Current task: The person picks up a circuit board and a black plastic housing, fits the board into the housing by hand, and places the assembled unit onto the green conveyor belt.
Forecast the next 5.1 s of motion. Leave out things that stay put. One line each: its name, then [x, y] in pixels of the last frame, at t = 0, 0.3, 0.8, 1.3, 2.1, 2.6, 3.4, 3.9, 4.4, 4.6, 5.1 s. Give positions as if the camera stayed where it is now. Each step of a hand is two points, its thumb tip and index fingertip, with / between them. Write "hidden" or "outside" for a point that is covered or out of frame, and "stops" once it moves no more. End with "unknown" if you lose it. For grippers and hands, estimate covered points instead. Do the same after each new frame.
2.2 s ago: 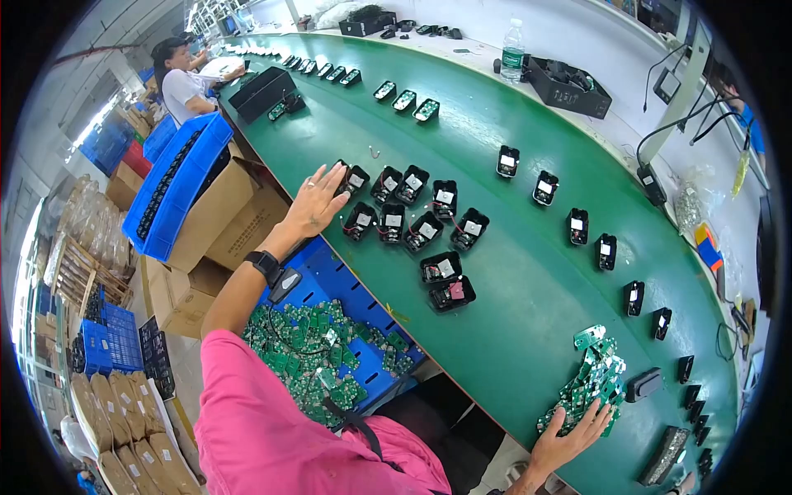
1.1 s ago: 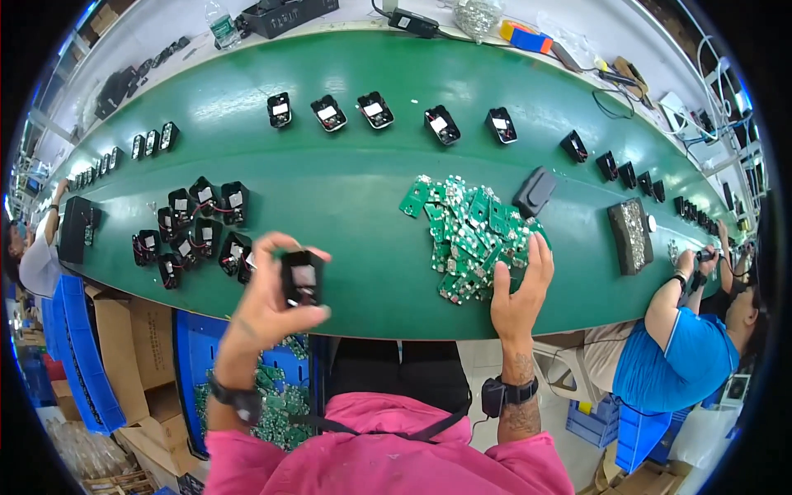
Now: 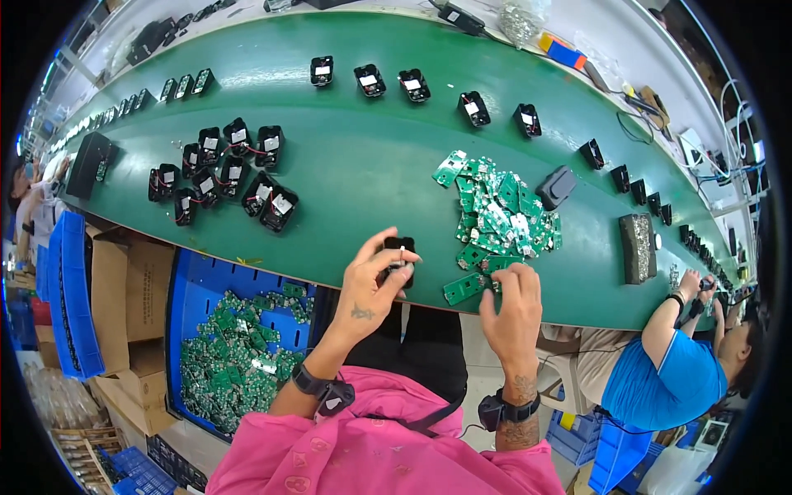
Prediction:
black plastic housing: [398, 261] [402, 254] [418, 269] [427, 282] [441, 302] [444, 301] [433, 304] [430, 307] [429, 311] [425, 312] [425, 319]
green circuit board: [464, 288] [463, 293] [430, 290] [428, 293] [437, 304] [438, 307] [438, 325] [433, 327] stops
left hand: [406, 268]/[413, 258] [410, 260]/[417, 251] [409, 294]/[434, 276] [423, 307]/[423, 250] [436, 317]/[447, 276] [438, 323]/[446, 277] [432, 338]/[435, 298] [422, 339]/[437, 299] [416, 337]/[446, 313] [414, 339]/[444, 313] [421, 346]/[420, 301]
right hand: [489, 294]/[498, 276] [451, 318]/[448, 292] [455, 284]/[452, 285] [447, 288]/[449, 291] [439, 305]/[441, 301] [449, 304]/[451, 305] [445, 339]/[449, 332] [444, 341]/[447, 337] [446, 341]/[444, 338] [441, 340]/[440, 336] [469, 331]/[460, 325]

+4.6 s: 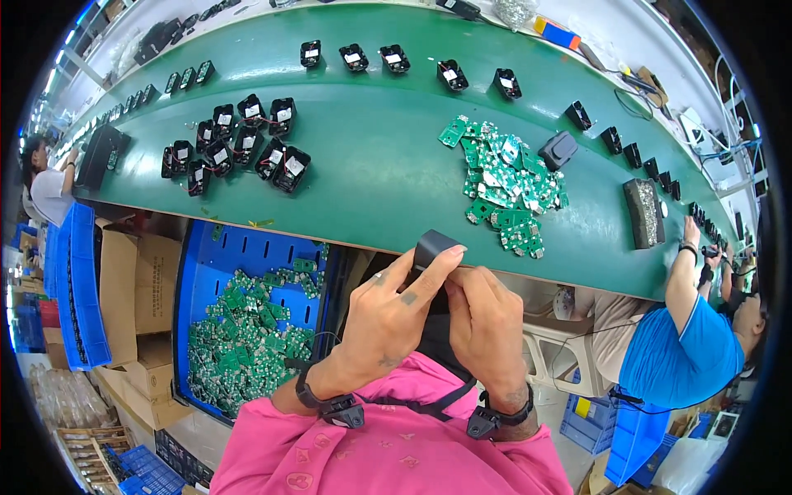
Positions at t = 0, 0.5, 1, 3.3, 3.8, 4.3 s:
black plastic housing: [436, 251] [437, 250] [456, 269] [454, 278] [428, 254] [437, 237]
green circuit board: [442, 268] [440, 270] [451, 284] [453, 281] [428, 252] [433, 232]
left hand: [426, 285]/[455, 249] [433, 287]/[430, 235] [444, 292]/[453, 243] [434, 290]/[432, 249] [416, 250]/[429, 226] [427, 247]/[437, 202]
right hand: [453, 284]/[452, 279] [481, 274]/[472, 271] [473, 281]/[470, 285] [462, 276]/[460, 250] [448, 248]/[426, 249] [435, 243]/[430, 213]

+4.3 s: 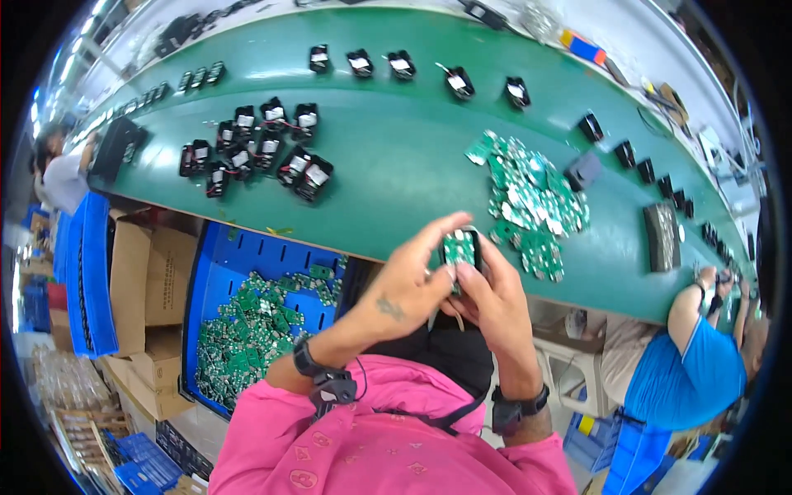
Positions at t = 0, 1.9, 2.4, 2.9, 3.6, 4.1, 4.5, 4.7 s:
black plastic housing: [460, 256] [273, 59] stops
black plastic housing: [319, 58] [318, 64] [401, 157] [432, 197] stops
green circuit board: [459, 254] hidden [269, 57] stops
green circuit board: hidden hidden hidden [516, 151] [450, 242] [446, 206] [448, 204] [435, 210]
left hand: [452, 268]/[464, 222] [314, 78]/[319, 41] [396, 182]/[402, 136] [428, 224]/[415, 176] [423, 245]/[432, 244] [397, 225]/[400, 212] [402, 216]/[401, 200] [423, 219]/[408, 183]
right hand: [461, 265]/[457, 233] [510, 180]/[514, 143] [509, 156]/[504, 146] [517, 159]/[514, 150] [464, 243]/[464, 240] [463, 199]/[461, 199] [463, 200]/[460, 196] [448, 206]/[453, 198]

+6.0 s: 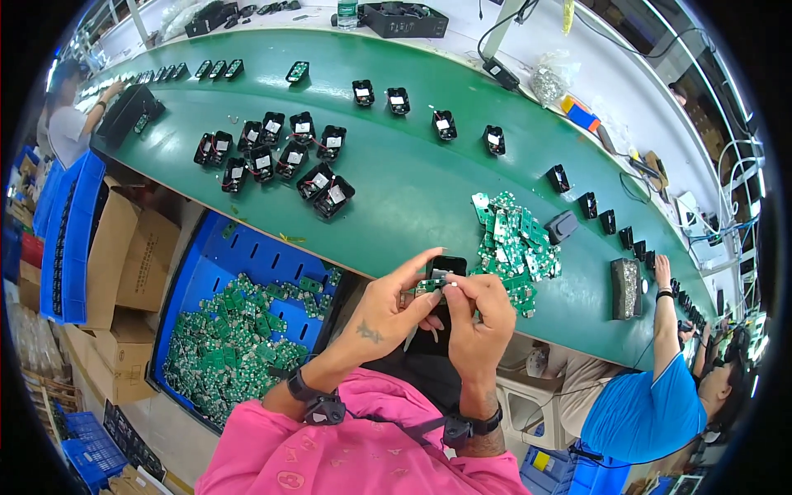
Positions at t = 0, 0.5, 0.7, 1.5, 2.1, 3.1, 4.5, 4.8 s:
black plastic housing: [447, 275] [437, 268] [443, 267] [456, 278] [459, 291] [448, 311] [436, 324] [436, 335]
green circuit board: [433, 286] [438, 292] [440, 295] [454, 300] hidden [447, 332] [443, 338] [438, 353]
left hand: [435, 297]/[438, 252] [423, 305]/[424, 253] [428, 306]/[434, 255] [431, 312]/[456, 265] [446, 323]/[452, 271] [426, 344]/[446, 298] [429, 349]/[440, 298] [425, 351]/[446, 305]
right hand: [452, 287]/[455, 284] [453, 306]/[454, 306] [450, 308]/[451, 305] [455, 313]/[454, 307] [465, 321]/[463, 317] [447, 345]/[448, 340] [460, 325]/[454, 335] [450, 342]/[446, 341]

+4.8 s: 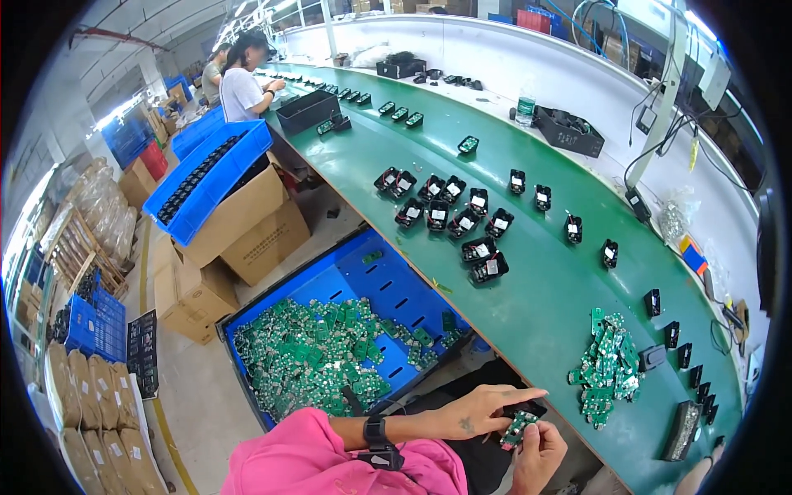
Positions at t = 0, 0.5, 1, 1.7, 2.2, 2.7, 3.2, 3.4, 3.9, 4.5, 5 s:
black plastic housing: [525, 412] [534, 409] [531, 411] [531, 402] [534, 377] [548, 265] [479, 159] stops
black plastic housing: [517, 182] [517, 182] [517, 182] [517, 182] [517, 182] [517, 182] [517, 182] [517, 182] [530, 176] [561, 344] [561, 344]
green circuit board: [519, 428] [525, 419] [528, 413] [531, 403] [536, 372] [549, 264] [479, 157] stops
left hand: [508, 424]/[545, 389] [504, 415]/[537, 389] [515, 415]/[534, 389] [526, 398]/[537, 385] [528, 362]/[535, 366] [547, 282]/[548, 250] [479, 170]/[471, 155] [483, 181]/[492, 152] [520, 191]/[531, 165] [526, 376]/[557, 330] [526, 359]/[537, 332]
right hand: [531, 424]/[527, 424] [530, 419]/[534, 422] [533, 415]/[540, 409] [540, 400]/[544, 387] [550, 372]/[531, 379] [536, 360]/[572, 333] [530, 369]/[538, 361] [536, 370]/[544, 363] [592, 422]/[603, 420] [623, 336]/[619, 350] [633, 326]/[634, 333]

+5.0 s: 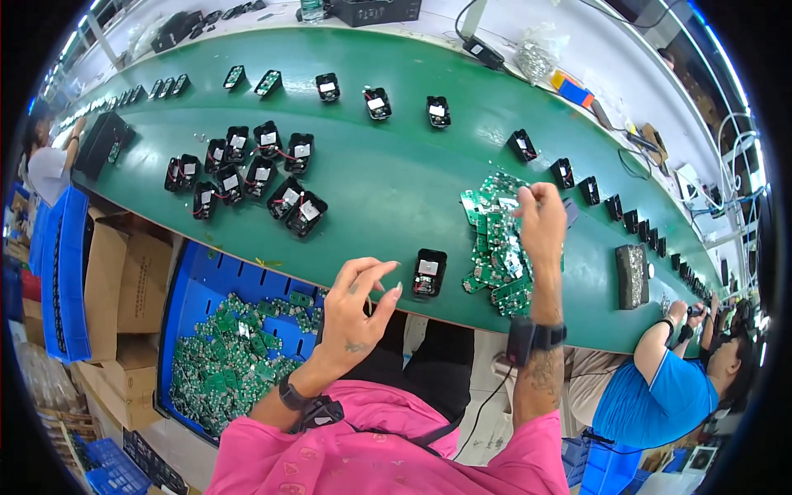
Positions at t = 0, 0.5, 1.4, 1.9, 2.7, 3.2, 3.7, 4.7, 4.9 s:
black plastic housing: [428, 273] [428, 273] [428, 273] [428, 273] [437, 274] [434, 293] [430, 313] [432, 310] [437, 313]
green circuit board: [515, 207] [422, 310] [419, 287] [431, 275] [434, 287] [434, 304] [425, 323] [434, 323] [436, 325]
left hand: [400, 296]/[395, 263] [417, 325]/[421, 317] [389, 295]/[391, 292] [417, 293]/[411, 235] [423, 301]/[431, 260] [425, 318]/[424, 273] [424, 335]/[426, 291] [419, 337]/[429, 291] [422, 338]/[432, 294]
right hand: [522, 194]/[527, 199] [444, 313]/[445, 303] [442, 282]/[439, 299] [450, 277]/[449, 288] [436, 291]/[443, 287] [439, 319]/[440, 317] [437, 325]/[438, 322] [443, 334]/[444, 332] [444, 334]/[447, 329]

